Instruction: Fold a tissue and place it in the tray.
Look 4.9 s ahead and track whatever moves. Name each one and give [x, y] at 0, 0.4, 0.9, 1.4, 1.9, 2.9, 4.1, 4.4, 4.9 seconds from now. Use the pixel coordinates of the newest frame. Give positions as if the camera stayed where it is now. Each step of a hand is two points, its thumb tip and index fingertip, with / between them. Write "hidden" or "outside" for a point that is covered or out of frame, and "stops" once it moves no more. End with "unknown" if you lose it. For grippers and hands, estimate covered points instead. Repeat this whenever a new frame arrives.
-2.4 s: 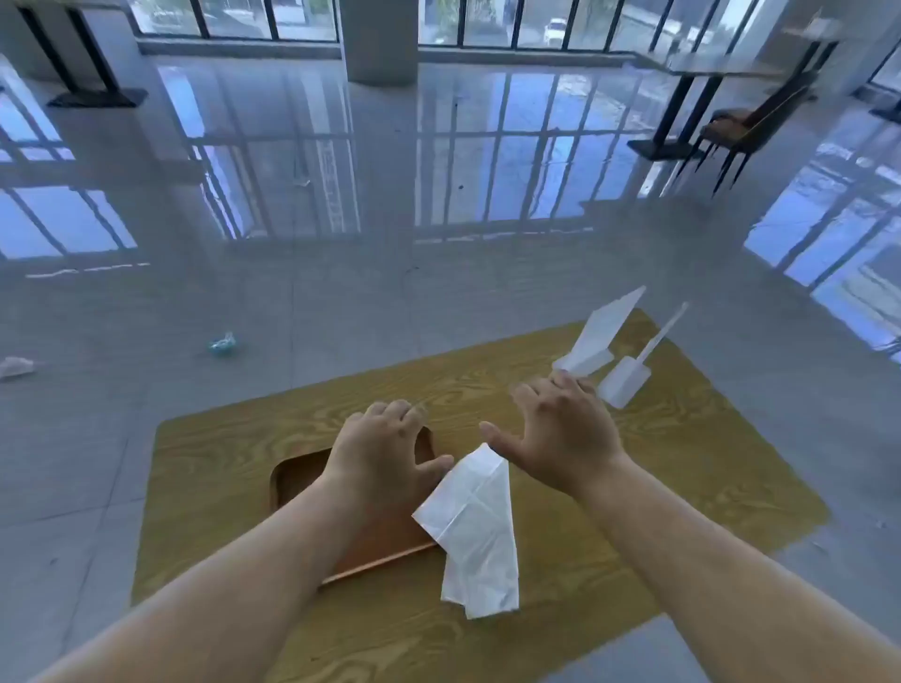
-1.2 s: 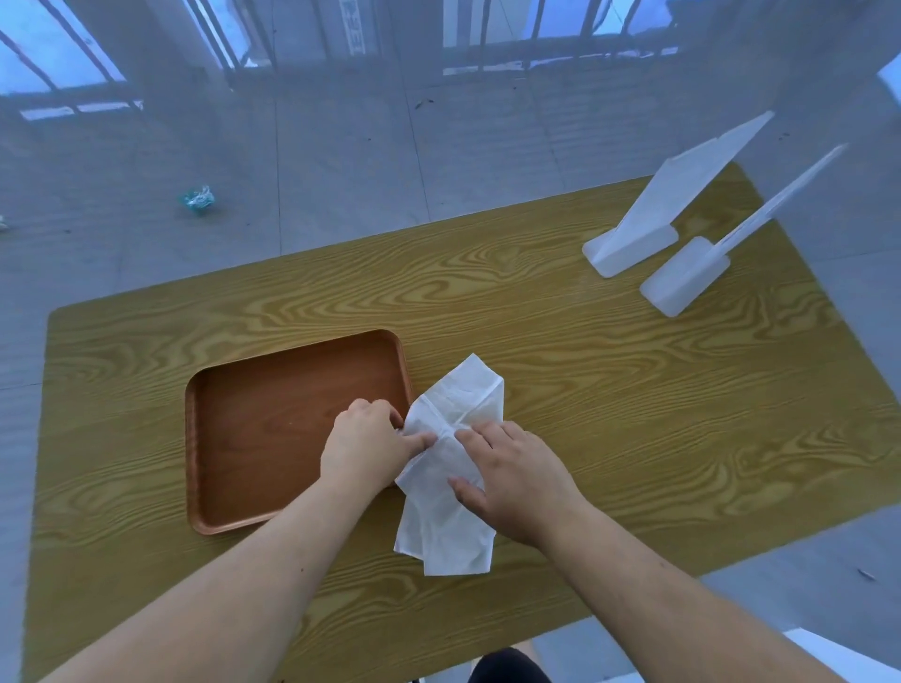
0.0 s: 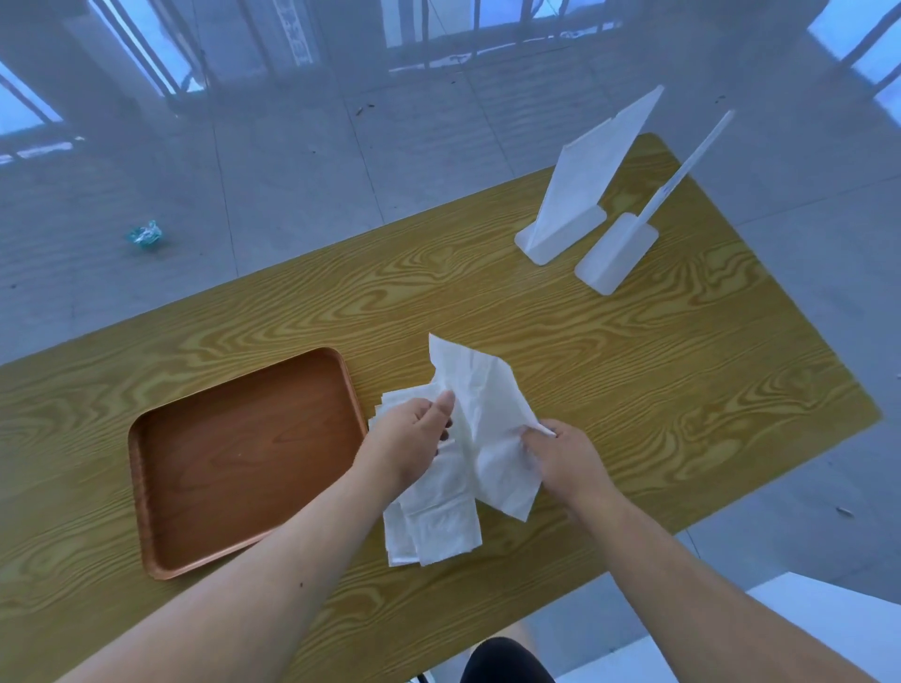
white paper tissue: [489, 423] [509, 412] [522, 404] [546, 366] [413, 336] [237, 400] [191, 429] [215, 414] [170, 427]
left hand: [448, 390]/[448, 427] [467, 478]/[475, 429] [456, 442]/[429, 446] [517, 338]/[505, 292] [384, 315]/[389, 323] [152, 415]/[144, 403] [142, 450]/[117, 389] [165, 451]/[162, 435] [87, 408]/[122, 407]
right hand: [526, 434]/[516, 447] [546, 413]/[536, 428] [573, 374]/[566, 398] [560, 306]/[562, 325] [482, 293]/[433, 318] [301, 380]/[295, 340] [176, 434]/[193, 386] [197, 438]/[226, 348] [166, 413]/[181, 414]

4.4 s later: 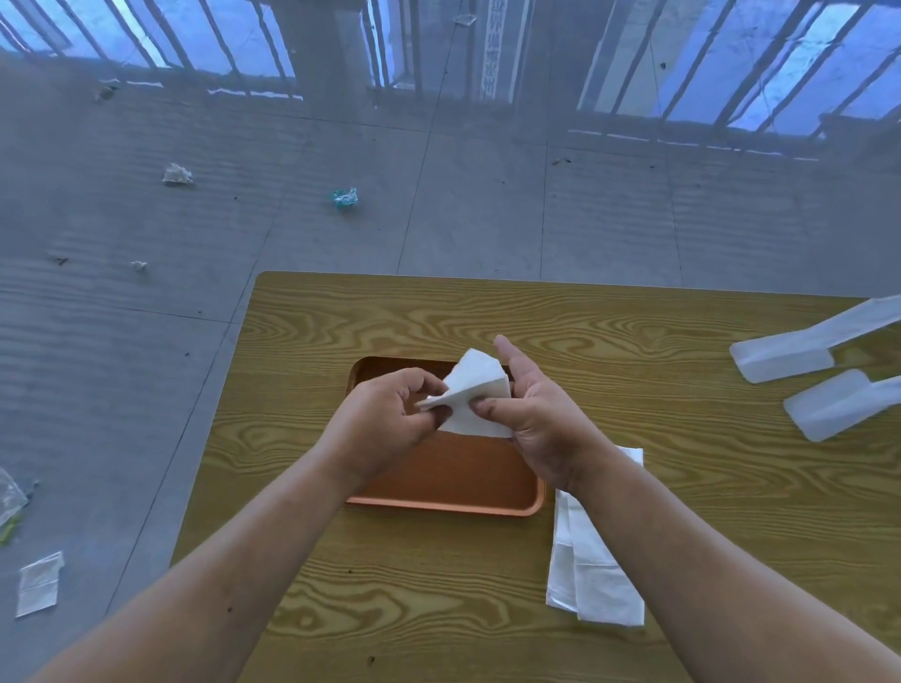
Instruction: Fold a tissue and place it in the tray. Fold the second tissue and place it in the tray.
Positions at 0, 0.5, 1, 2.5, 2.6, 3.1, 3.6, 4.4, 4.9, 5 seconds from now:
white paper tissue: [472, 394] [445, 390] [446, 400] [447, 432] stops
white paper tissue: [602, 556] [602, 556] [602, 556] [602, 556] [602, 556] [604, 500] [640, 530] [756, 433] [649, 384] [631, 386]
left hand: [448, 410]/[448, 396] [428, 354]/[438, 362] [419, 388]/[442, 389] [502, 473]/[496, 444] [545, 482]/[540, 457] [589, 507]/[588, 481] [645, 516]/[641, 424] [743, 392]/[728, 393] [628, 343]/[599, 366] [607, 386]/[587, 372]
right hand: [474, 411]/[497, 345] [474, 383]/[464, 386] [476, 397]/[456, 389] [539, 492]/[545, 465] [576, 510]/[587, 493] [579, 548]/[614, 528] [687, 522]/[688, 535] [858, 481]/[760, 446] [698, 395]/[662, 386] [681, 383]/[647, 381]

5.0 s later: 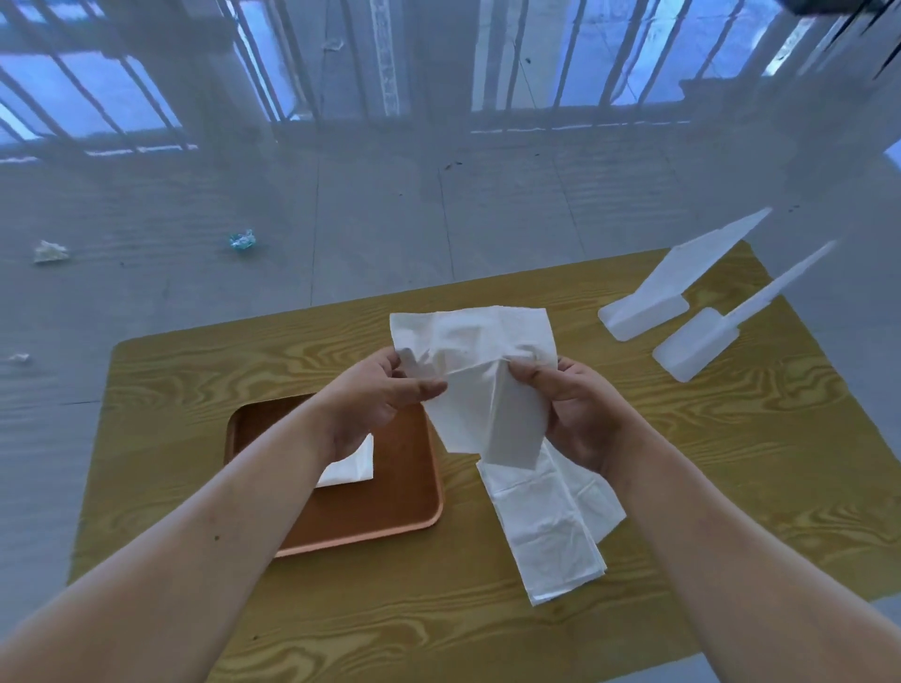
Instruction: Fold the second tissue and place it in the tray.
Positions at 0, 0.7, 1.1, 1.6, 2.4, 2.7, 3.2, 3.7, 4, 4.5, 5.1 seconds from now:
white paper tissue: [479, 377] [372, 403] [351, 396] [361, 404] [340, 398] [350, 396] [336, 417] [283, 442] [294, 459] [311, 454] [361, 459]
left hand: [445, 385]/[434, 374] [327, 391]/[325, 363] [306, 368]/[304, 377] [308, 361]/[307, 368] [319, 368]/[312, 386] [333, 360]/[346, 368] [350, 400]/[346, 391] [299, 430]/[292, 429] [295, 454]/[300, 458] [326, 498]/[320, 461] [486, 482]/[490, 449]
right hand: [511, 365]/[491, 369] [442, 381]/[451, 319] [432, 373]/[435, 381] [439, 361]/[429, 361] [393, 377]/[398, 377] [403, 364]/[405, 362] [357, 402]/[379, 385] [330, 439]/[323, 432] [341, 456]/[343, 434] [355, 476]/[346, 447] [517, 504]/[526, 489]

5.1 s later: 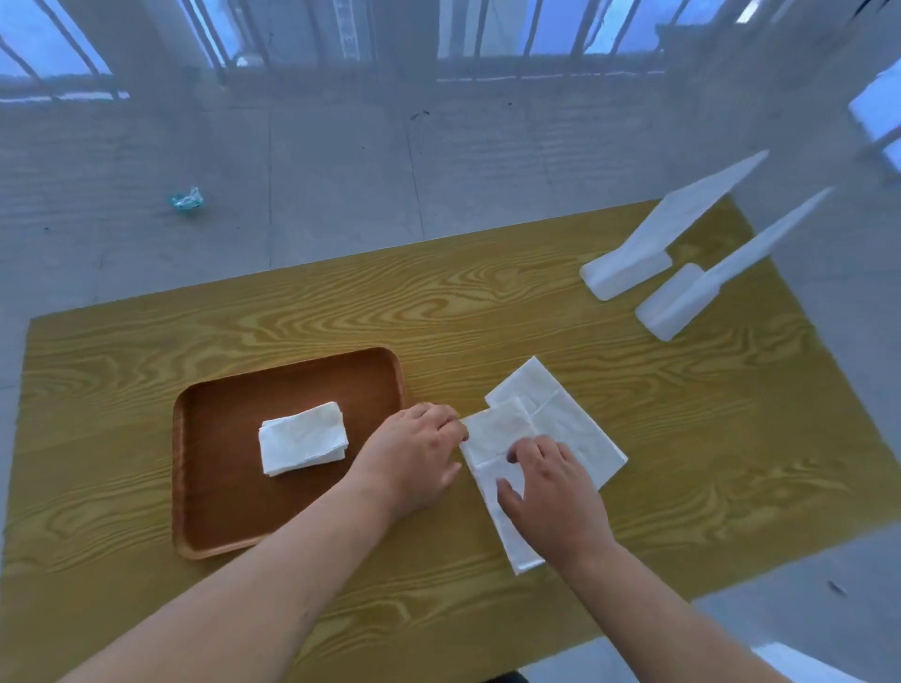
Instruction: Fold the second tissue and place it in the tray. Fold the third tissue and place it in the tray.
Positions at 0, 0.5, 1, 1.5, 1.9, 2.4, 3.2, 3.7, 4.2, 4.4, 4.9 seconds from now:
white paper tissue: [500, 458] [519, 467] [527, 465] [532, 467] [534, 468] [547, 446] [529, 397] [551, 421] [521, 401] [498, 408] [435, 387]
left hand: [466, 455]/[469, 419] [499, 485]/[511, 440] [500, 480]/[508, 454] [507, 480]/[512, 461] [513, 472]/[509, 469] [528, 380]/[524, 395] [492, 365]/[481, 371] [500, 373]/[486, 350] [489, 415]/[490, 409] [465, 395]/[471, 390] [388, 367]/[391, 357]
right hand: [499, 475]/[507, 459] [510, 540]/[532, 500] [539, 511]/[543, 518] [548, 510]/[547, 517] [544, 510]/[544, 512] [581, 453]/[563, 433] [548, 365]/[546, 401] [591, 344]/[556, 363] [593, 343]/[545, 354] [532, 380]/[504, 383] [492, 364]/[536, 296]

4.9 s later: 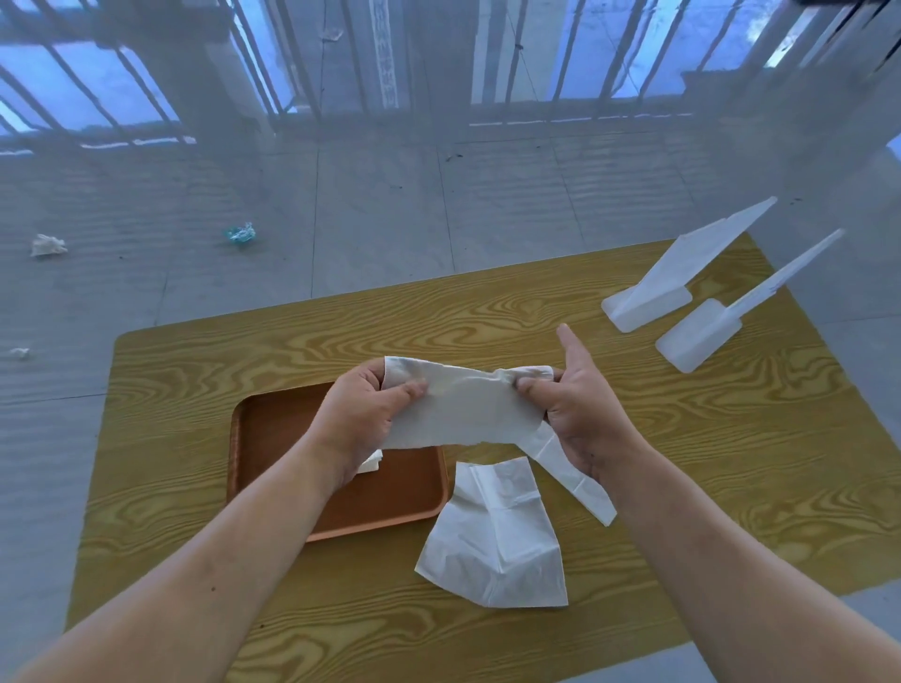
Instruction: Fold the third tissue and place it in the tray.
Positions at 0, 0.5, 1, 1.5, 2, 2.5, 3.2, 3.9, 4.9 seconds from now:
white paper tissue: [465, 403] [415, 366] [328, 385] [359, 367] [374, 379] [375, 393] [344, 379] [316, 394] [328, 446]
left hand: [424, 384]/[427, 376] [368, 359]/[366, 347] [355, 317]/[345, 336] [310, 264]/[332, 308] [366, 378]/[335, 326] [371, 392]/[365, 381] [308, 322]/[342, 340] [263, 345]/[314, 386] [348, 498]/[347, 457]
right hand: [516, 385]/[559, 325] [498, 345]/[482, 305] [390, 417]/[436, 310] [402, 362]/[379, 351] [395, 377]/[429, 332] [410, 382]/[405, 322] [374, 357]/[364, 353] [385, 361]/[349, 377] [373, 490]/[356, 461]

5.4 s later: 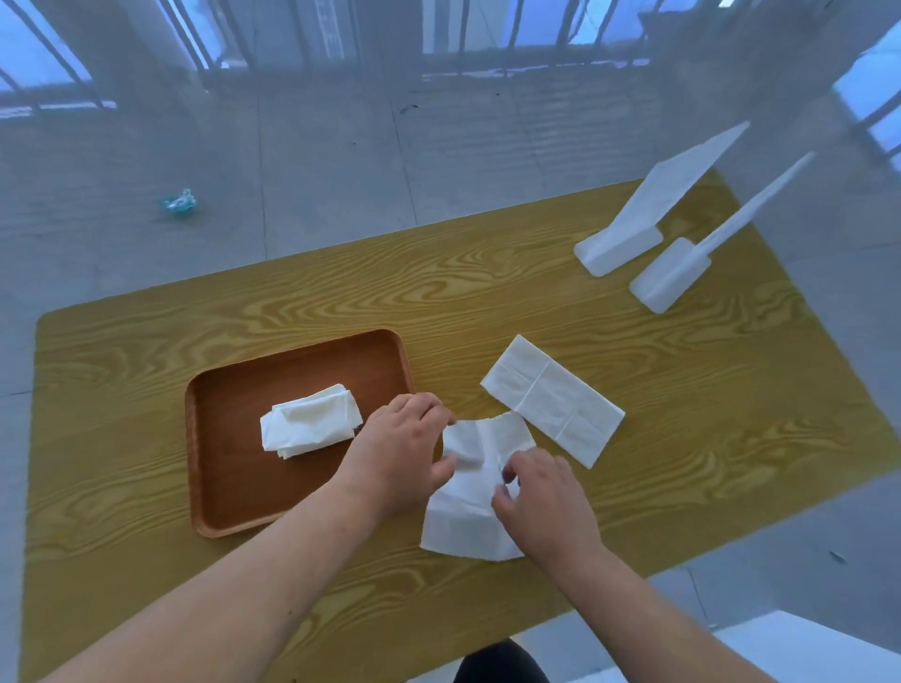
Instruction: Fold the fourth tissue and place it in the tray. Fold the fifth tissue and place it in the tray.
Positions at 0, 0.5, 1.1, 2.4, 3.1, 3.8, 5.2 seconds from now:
white paper tissue: [476, 486] [548, 426] [470, 344] [429, 352] [427, 354] [295, 423] [318, 416]
white paper tissue: [553, 400] [553, 400] [553, 400] [553, 400] [553, 400] [553, 400] [551, 380]
left hand: [458, 452]/[452, 412] [536, 366]/[471, 323] [452, 337]/[459, 328] [427, 327]/[431, 323] [384, 334]/[410, 334] [279, 424]/[261, 394] [471, 416]/[462, 401]
right hand: [495, 484]/[505, 479] [576, 389]/[557, 388] [493, 322]/[469, 326] [458, 309]/[439, 309] [459, 335]/[437, 328] [334, 409]/[336, 379] [549, 395]/[557, 416]

